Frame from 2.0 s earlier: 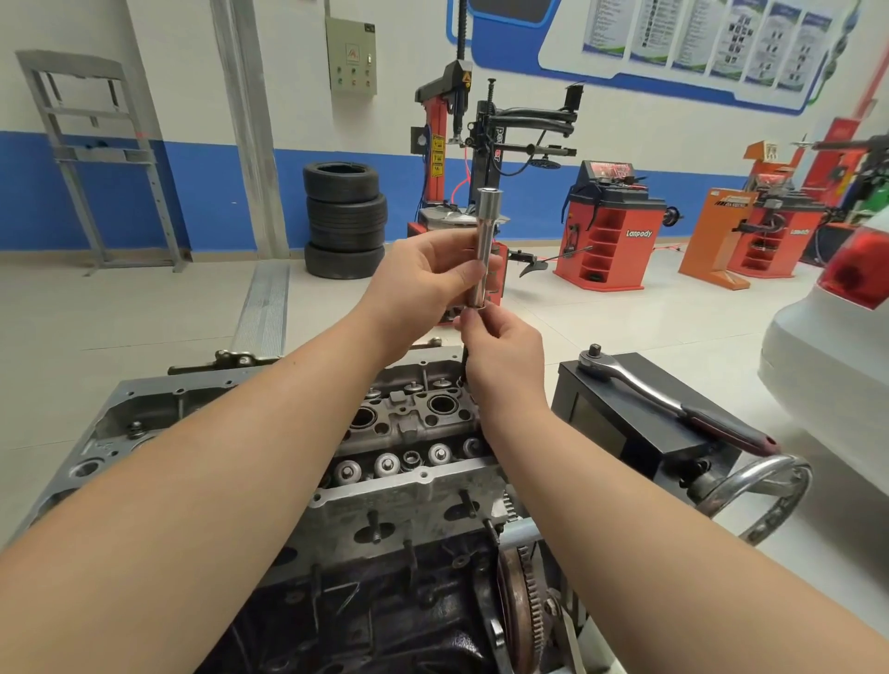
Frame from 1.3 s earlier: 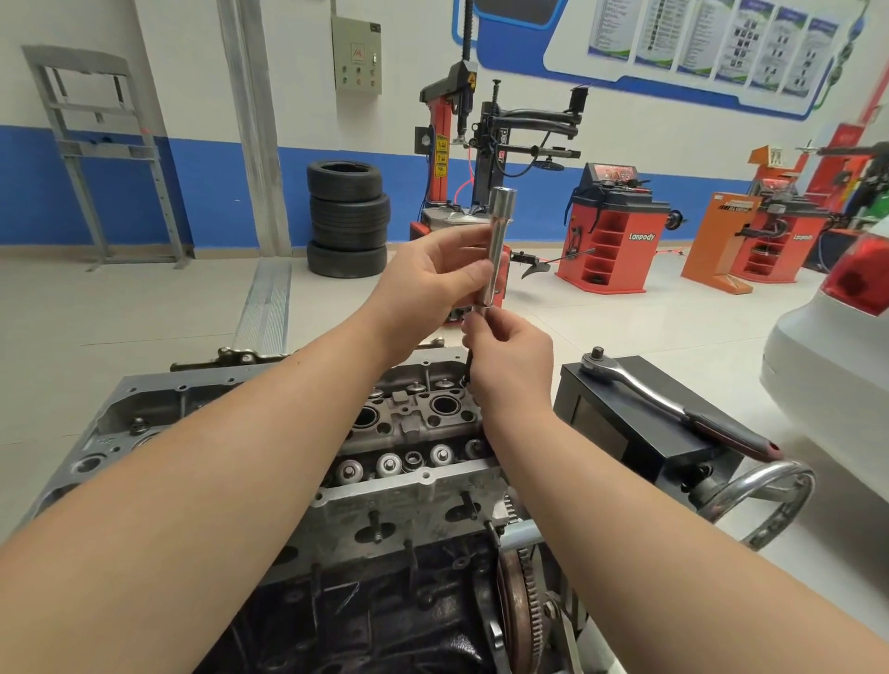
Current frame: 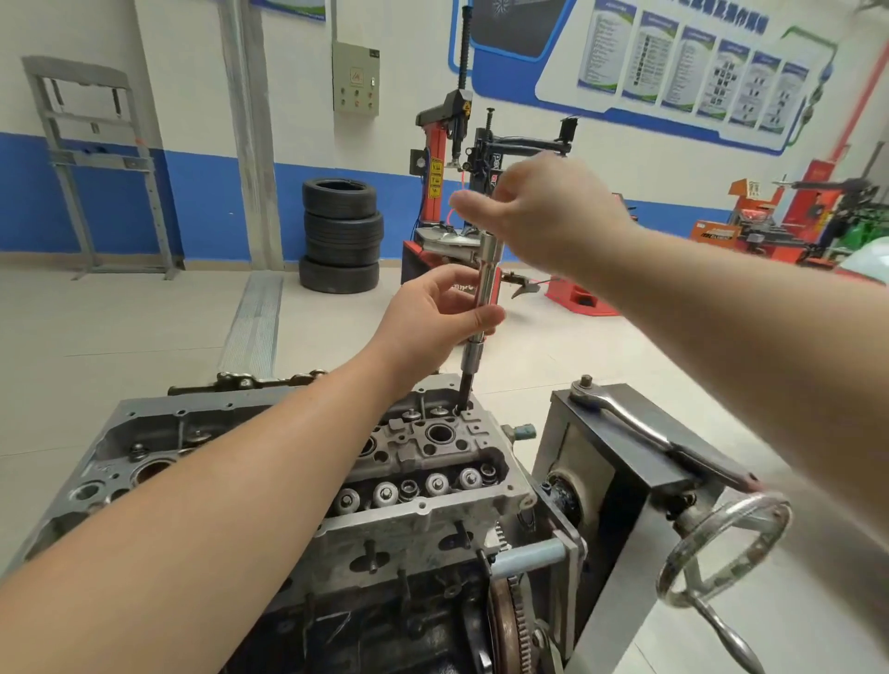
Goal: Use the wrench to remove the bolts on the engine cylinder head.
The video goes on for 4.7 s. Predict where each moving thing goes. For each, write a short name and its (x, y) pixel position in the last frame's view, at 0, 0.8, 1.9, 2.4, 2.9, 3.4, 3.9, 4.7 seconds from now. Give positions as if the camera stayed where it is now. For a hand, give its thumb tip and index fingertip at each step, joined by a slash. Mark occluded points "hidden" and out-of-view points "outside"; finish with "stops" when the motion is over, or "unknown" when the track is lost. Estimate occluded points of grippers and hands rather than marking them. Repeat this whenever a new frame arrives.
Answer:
chrome socket extension with black bit: (482, 299) (476, 308) (479, 312) (472, 314) (479, 313) (483, 314) (479, 312) (477, 290)
left hand: (501, 313)/(491, 290) (486, 319)/(497, 293) (501, 328)/(489, 301) (490, 323)/(496, 303) (490, 318)/(497, 304) (496, 332)/(494, 312) (502, 340)/(490, 315) (483, 406)/(465, 385)
right hand: (456, 187)/(503, 225) (485, 252)/(467, 260) (455, 253)/(508, 261) (478, 272)/(466, 281) (469, 260)/(461, 269) (442, 238)/(486, 263) (447, 247)/(515, 268) (470, 229)/(481, 223)

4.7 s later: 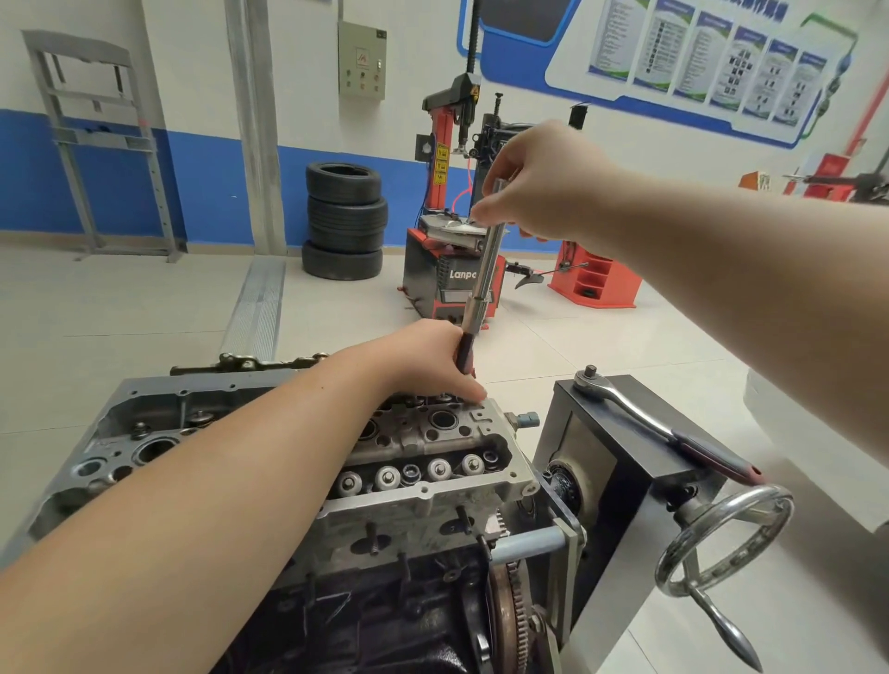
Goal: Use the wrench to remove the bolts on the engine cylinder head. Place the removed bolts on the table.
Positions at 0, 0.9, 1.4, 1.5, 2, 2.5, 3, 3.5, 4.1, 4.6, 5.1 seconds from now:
chrome socket extension with black bit: (483, 275) (509, 239) (548, 201) (547, 213) (432, 262) (403, 310) (406, 315) (394, 314) (399, 314) stops
ratchet wrench with red and black handle: (668, 432) (668, 432) (668, 432) (668, 432) (668, 432) (668, 432) (668, 432) (668, 432) (668, 432) (635, 407) (612, 353)
long dark cylinder head bolt: hidden (472, 374) (421, 311) (422, 319) (375, 260) (356, 336) (358, 349) (347, 356) (369, 339) (376, 335) (380, 339)
left hand: (487, 393)/(469, 372) (490, 345)/(469, 366) (448, 240)/(444, 278) (470, 250)/(451, 284) (424, 217)/(435, 219) (408, 301)/(419, 304) (406, 310)/(420, 317) (410, 328)/(411, 334) (416, 312)/(416, 334) stops
right hand: (479, 212)/(490, 206) (517, 141)/(522, 133) (567, 64)/(576, 51) (543, 84)/(550, 69) (432, 159)/(439, 152) (394, 226)/(398, 215) (393, 237)/(409, 225) (394, 263)/(388, 227) (597, 348)/(603, 337) (605, 402)/(609, 392) (544, 280)/(539, 300)

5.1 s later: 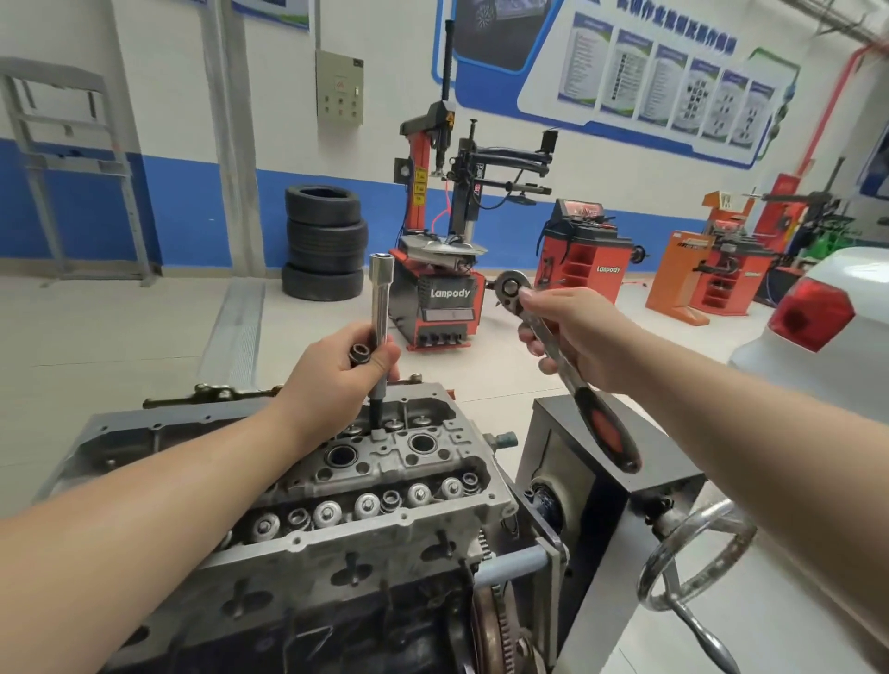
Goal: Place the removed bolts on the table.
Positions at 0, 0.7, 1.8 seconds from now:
ratchet wrench with red and black handle: (572, 378) (460, 229) hidden
right hand: (516, 303)/(513, 322) (362, 185)/(426, 248) (335, 223)/(392, 262)

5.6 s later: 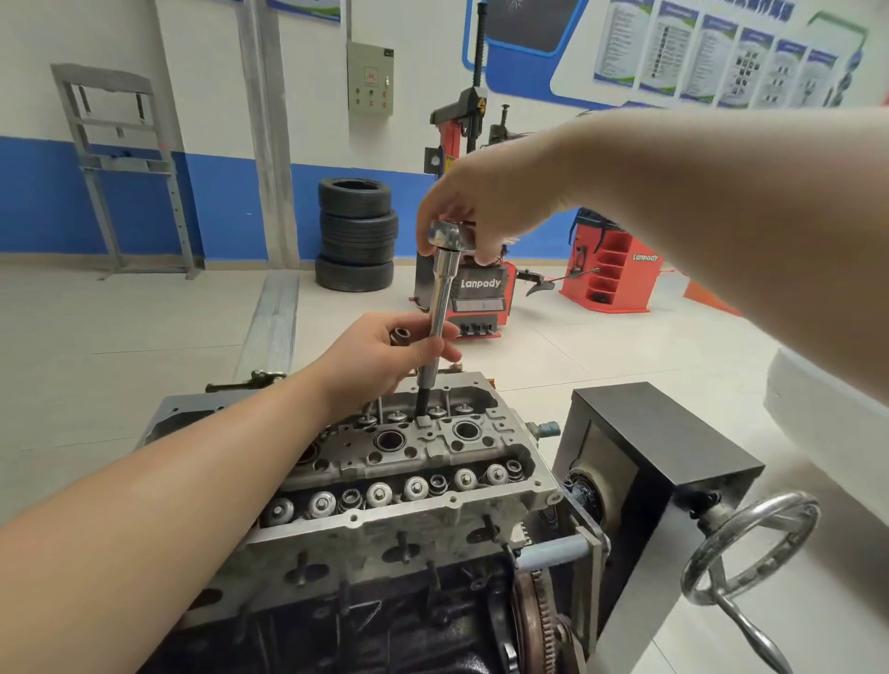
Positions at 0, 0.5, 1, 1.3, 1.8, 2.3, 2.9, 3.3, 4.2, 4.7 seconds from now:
ratchet wrench with red and black handle: (479, 236) (528, 228) (557, 250) (562, 246) (574, 295) (575, 267) (670, 358) (632, 369) (696, 440) (696, 440)
right hand: (456, 273)/(426, 260) (445, 281)/(411, 260) (451, 275)/(413, 254) (441, 263)/(455, 262) (430, 208)/(445, 248) (413, 188)/(444, 245) (580, 243)/(574, 285) (596, 369)/(591, 359) (531, 365)/(516, 349) (398, 367)/(410, 379)

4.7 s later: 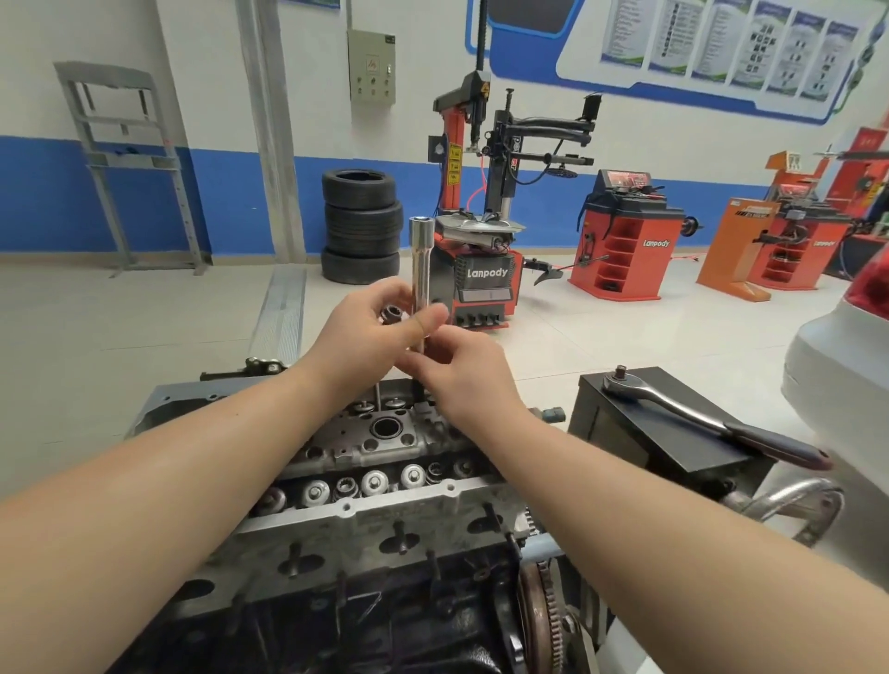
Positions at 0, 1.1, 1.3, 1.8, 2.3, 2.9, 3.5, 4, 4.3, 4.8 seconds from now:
left hand: (441, 309)/(437, 310) (429, 307)/(438, 292) (440, 314)/(427, 299) (433, 315)/(439, 301) (433, 314)/(439, 300) (436, 316)/(421, 303) (423, 306)/(433, 299) (430, 310)/(430, 302) (431, 315)/(436, 297) (434, 317)/(431, 304)
right hand: (395, 351)/(407, 363) (413, 351)/(414, 356) (397, 351)/(427, 354) (403, 350)/(423, 360) (412, 346)/(413, 356) (400, 348)/(425, 356) (410, 346)/(410, 358) (400, 347)/(414, 359) (414, 343)/(413, 360) (402, 351)/(416, 360)

